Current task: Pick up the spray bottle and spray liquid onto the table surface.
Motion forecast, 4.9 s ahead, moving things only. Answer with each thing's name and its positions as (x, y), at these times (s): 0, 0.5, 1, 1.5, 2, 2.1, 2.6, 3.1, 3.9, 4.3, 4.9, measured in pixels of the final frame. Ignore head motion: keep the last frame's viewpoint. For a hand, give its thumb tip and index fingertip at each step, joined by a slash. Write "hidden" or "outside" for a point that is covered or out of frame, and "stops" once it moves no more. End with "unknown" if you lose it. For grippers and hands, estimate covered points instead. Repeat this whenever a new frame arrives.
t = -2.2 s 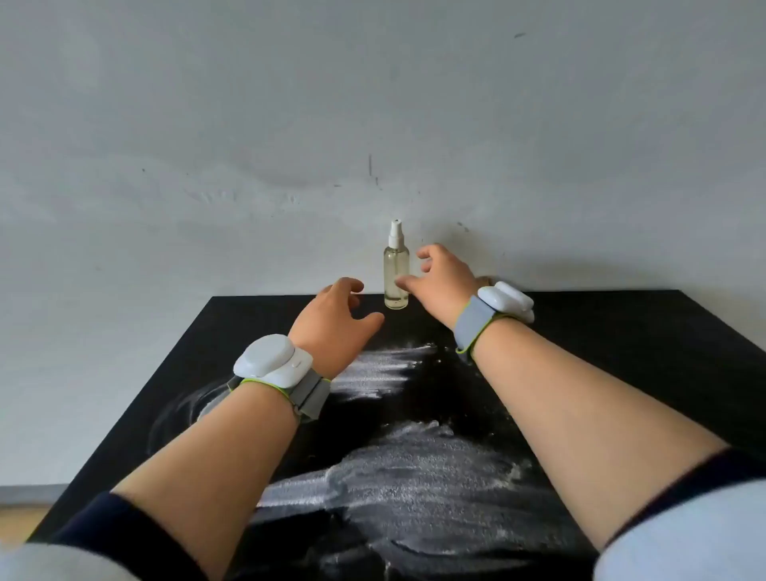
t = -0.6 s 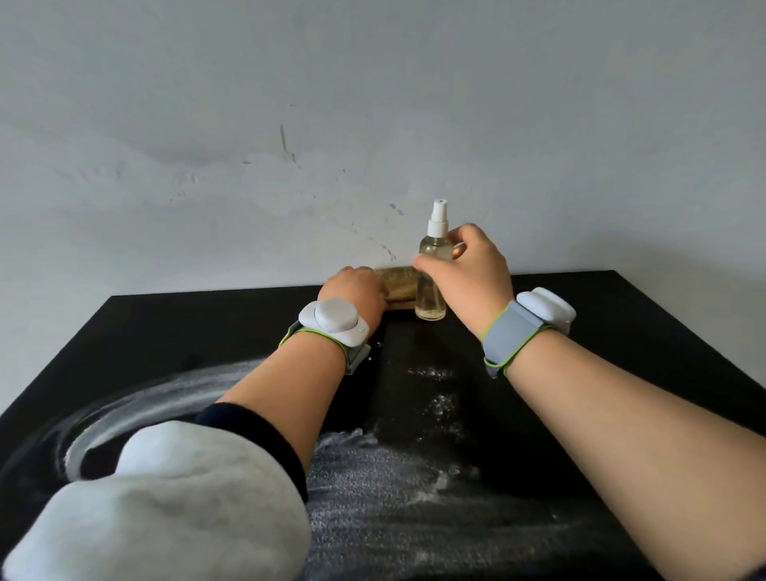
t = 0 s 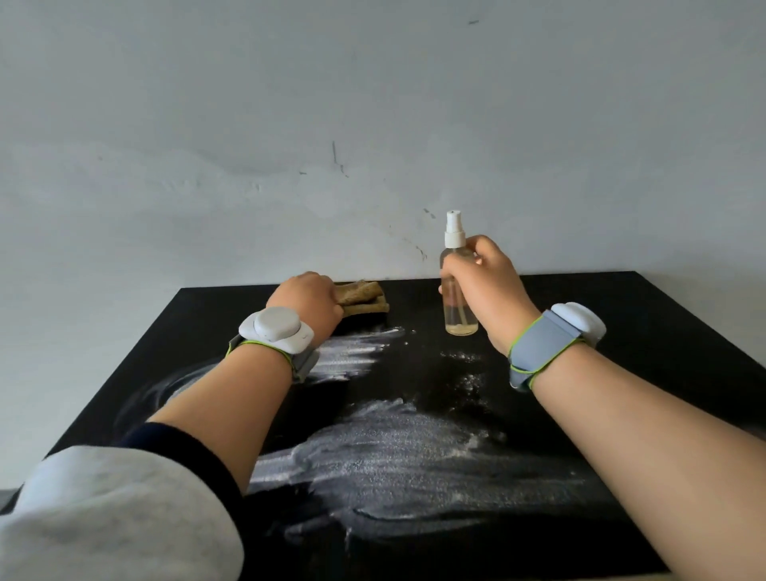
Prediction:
clear spray bottle: (457, 277) (437, 323) (402, 392) (378, 389) (373, 380) (376, 380) (323, 391) (387, 434) (493, 451) (430, 418) (427, 425)
folded brown rag: (357, 298) (340, 311) stops
left hand: (332, 301)/(328, 305) (304, 325)/(301, 317) (235, 404)/(247, 404) (212, 427)/(213, 456) (209, 421)/(208, 454) (208, 422)/(206, 455) (205, 429)/(214, 455) (202, 433)/(213, 448) (299, 431)/(305, 408) (420, 354)/(404, 373) (436, 347)/(406, 371)
right hand: (448, 264)/(447, 255) (424, 246)/(405, 305) (351, 281)/(363, 377) (305, 333)/(345, 376) (320, 339)/(356, 373) (324, 341)/(360, 372) (254, 343)/(298, 379) (296, 370)/(352, 421) (432, 342)/(445, 429) (410, 314)/(389, 395) (399, 303)/(370, 394)

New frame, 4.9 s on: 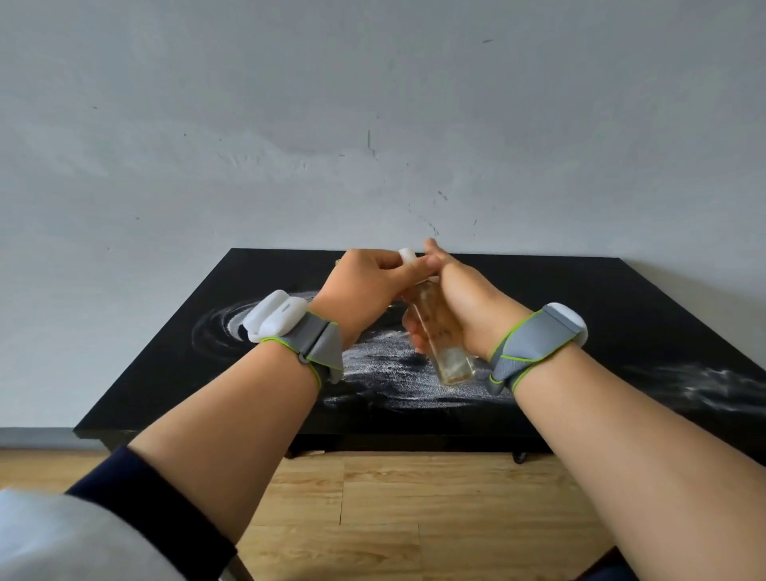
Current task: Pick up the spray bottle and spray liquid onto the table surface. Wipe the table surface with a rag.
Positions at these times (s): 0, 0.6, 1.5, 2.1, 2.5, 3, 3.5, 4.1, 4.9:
clear spray bottle: (434, 319) (448, 310) (730, 389) (686, 371) (564, 272) (454, 228) (445, 234) stops
folded brown rag: (366, 269) (366, 269) (366, 269) (366, 269) (366, 269) (366, 269) (366, 269) (367, 271) (387, 285)
left hand: (444, 253)/(422, 284) (446, 251)/(421, 291) (519, 327)/(507, 332) (506, 325)/(501, 330) (444, 312)/(443, 309) (374, 298)/(369, 305) (365, 293)/(364, 301) (308, 297)/(322, 292) (216, 325)/(230, 330)
right hand: (419, 237)/(396, 298) (437, 218)/(415, 292) (665, 330)/(716, 374) (639, 292)/(663, 357) (542, 269)/(549, 254) (439, 223)/(451, 210) (436, 225)/(462, 202) (383, 272)/(373, 273) (381, 285)/(398, 297)

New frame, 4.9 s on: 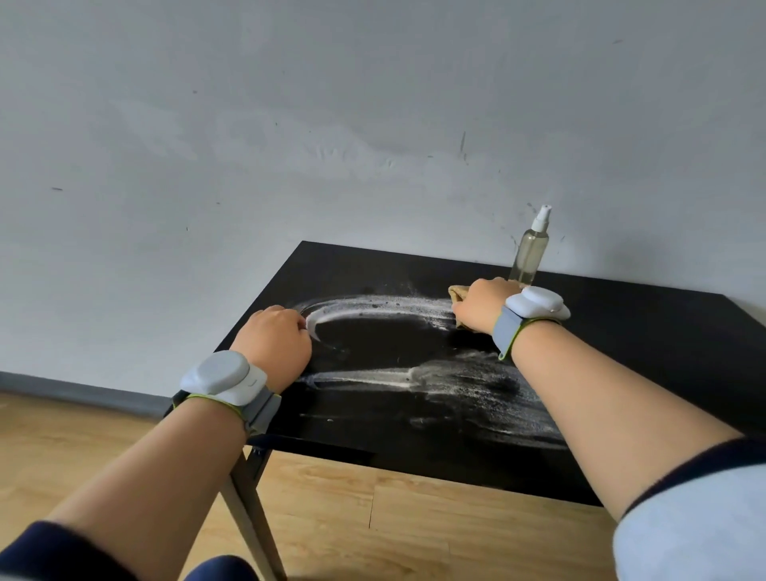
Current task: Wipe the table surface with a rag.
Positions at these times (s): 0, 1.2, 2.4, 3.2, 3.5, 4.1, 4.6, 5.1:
folded brown rag: (467, 300) (354, 312) (345, 305) (319, 342) (389, 358) (487, 300) (509, 297) (388, 268)
left hand: (297, 324)/(306, 329) (266, 336)/(290, 322) (265, 337)/(278, 325) (250, 341)/(253, 320) (260, 334)/(259, 328) (274, 329)/(269, 329) (289, 325)/(273, 334) (280, 324)/(276, 336)
right hand: (462, 298)/(480, 314) (381, 318)/(346, 320) (355, 311)/(358, 319) (343, 328)/(306, 344) (407, 343)/(383, 365) (491, 302)/(479, 284) (506, 281)/(515, 299) (403, 272)/(398, 275)

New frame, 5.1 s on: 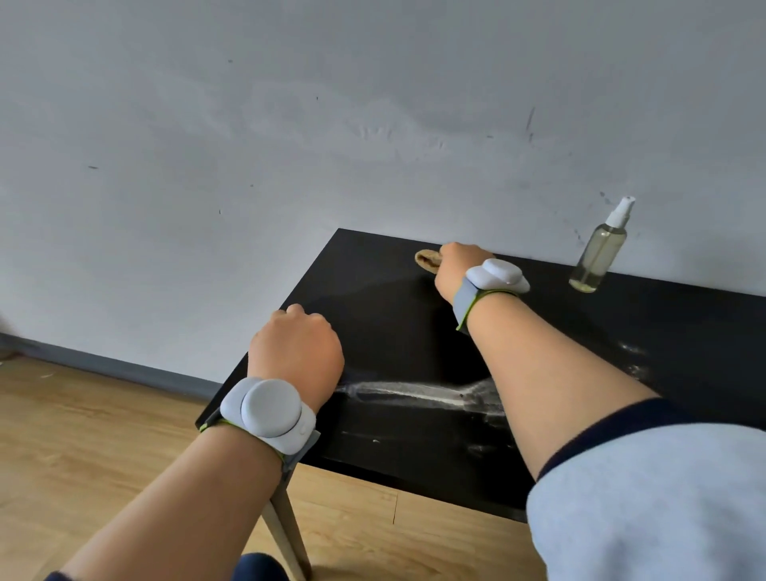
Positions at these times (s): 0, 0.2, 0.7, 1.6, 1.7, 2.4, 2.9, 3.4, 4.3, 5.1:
folded brown rag: (433, 262) (381, 269) (462, 315) (625, 348) (596, 345) (570, 390) (652, 407) (494, 375) (398, 378) (353, 366)
left hand: (318, 323)/(312, 334) (317, 322)/(312, 333) (310, 328)/(305, 336) (398, 320)/(395, 325) (401, 321)/(397, 326) (397, 323)/(396, 323) (398, 323)/(393, 330) (372, 326)/(384, 310) (319, 344)/(342, 317) (241, 385)/(266, 353)
right hand: (450, 267)/(444, 271) (396, 268)/(380, 270) (481, 307)/(456, 317) (646, 360)/(643, 356) (617, 355)/(614, 352) (604, 387)/(560, 387) (678, 420)/(679, 409) (510, 388)/(512, 358) (419, 388)/(415, 374) (363, 385)/(378, 358)

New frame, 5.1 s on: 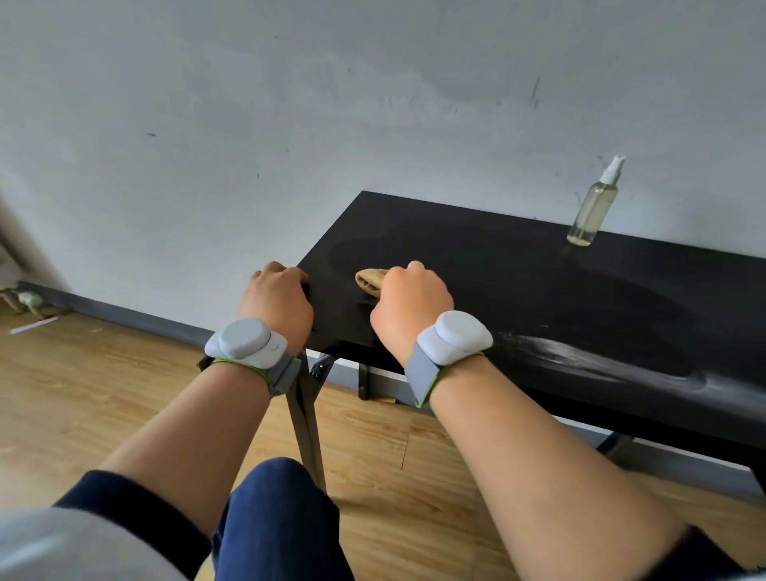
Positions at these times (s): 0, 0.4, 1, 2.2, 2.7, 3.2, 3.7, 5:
folded brown rag: (375, 283) (337, 300) (414, 310) (319, 307) (432, 347) (527, 349) (526, 349) (612, 386)
left hand: (286, 295)/(304, 276) (279, 294)/(297, 277) (277, 290)/(297, 272) (265, 297)/(282, 266) (307, 284)/(326, 258) (371, 287)/(385, 275) (412, 295)/(421, 286) (466, 305)/(470, 294)
right hand: (383, 295)/(395, 279) (364, 297)/(334, 295) (438, 304)/(410, 308) (350, 287)/(299, 304) (436, 344)/(424, 361) (552, 339)/(518, 356) (537, 345)/(521, 359) (638, 383)/(607, 395)

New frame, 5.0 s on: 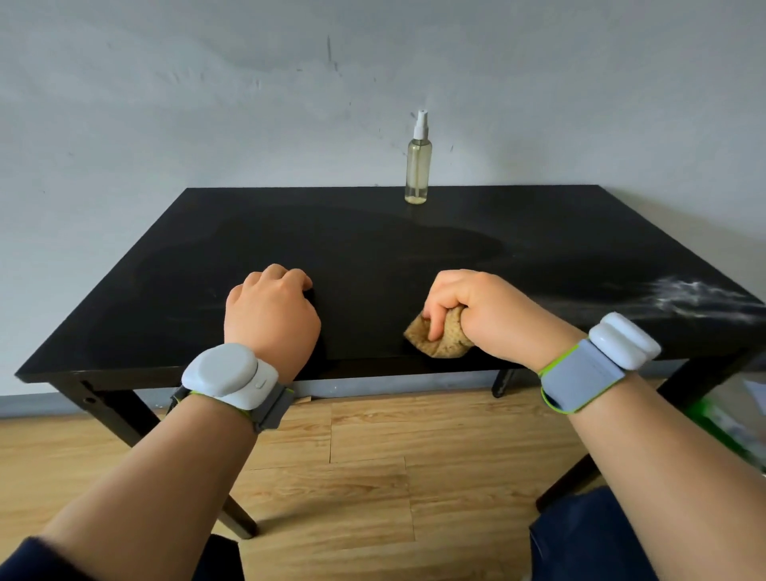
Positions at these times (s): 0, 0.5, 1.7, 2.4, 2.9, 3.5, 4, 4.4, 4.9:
folded brown rag: (438, 332) (518, 325) (461, 259) (444, 222) (406, 239) (446, 248) (420, 253) (464, 247) (535, 255)
left hand: (296, 288)/(305, 276) (351, 286)/(359, 270) (373, 279)/(383, 264) (391, 201)/(426, 247) (380, 237)/(375, 208) (387, 263)/(438, 228) (359, 277)/(375, 260) (373, 288)/(400, 266) (372, 287)/(401, 264)
right hand: (462, 322)/(431, 342) (542, 316)/(508, 329) (469, 232)/(503, 258) (446, 190)/(450, 201) (437, 242)/(442, 241) (447, 226)/(442, 229) (409, 262)/(410, 280) (470, 259)/(451, 240) (541, 262)/(543, 264)

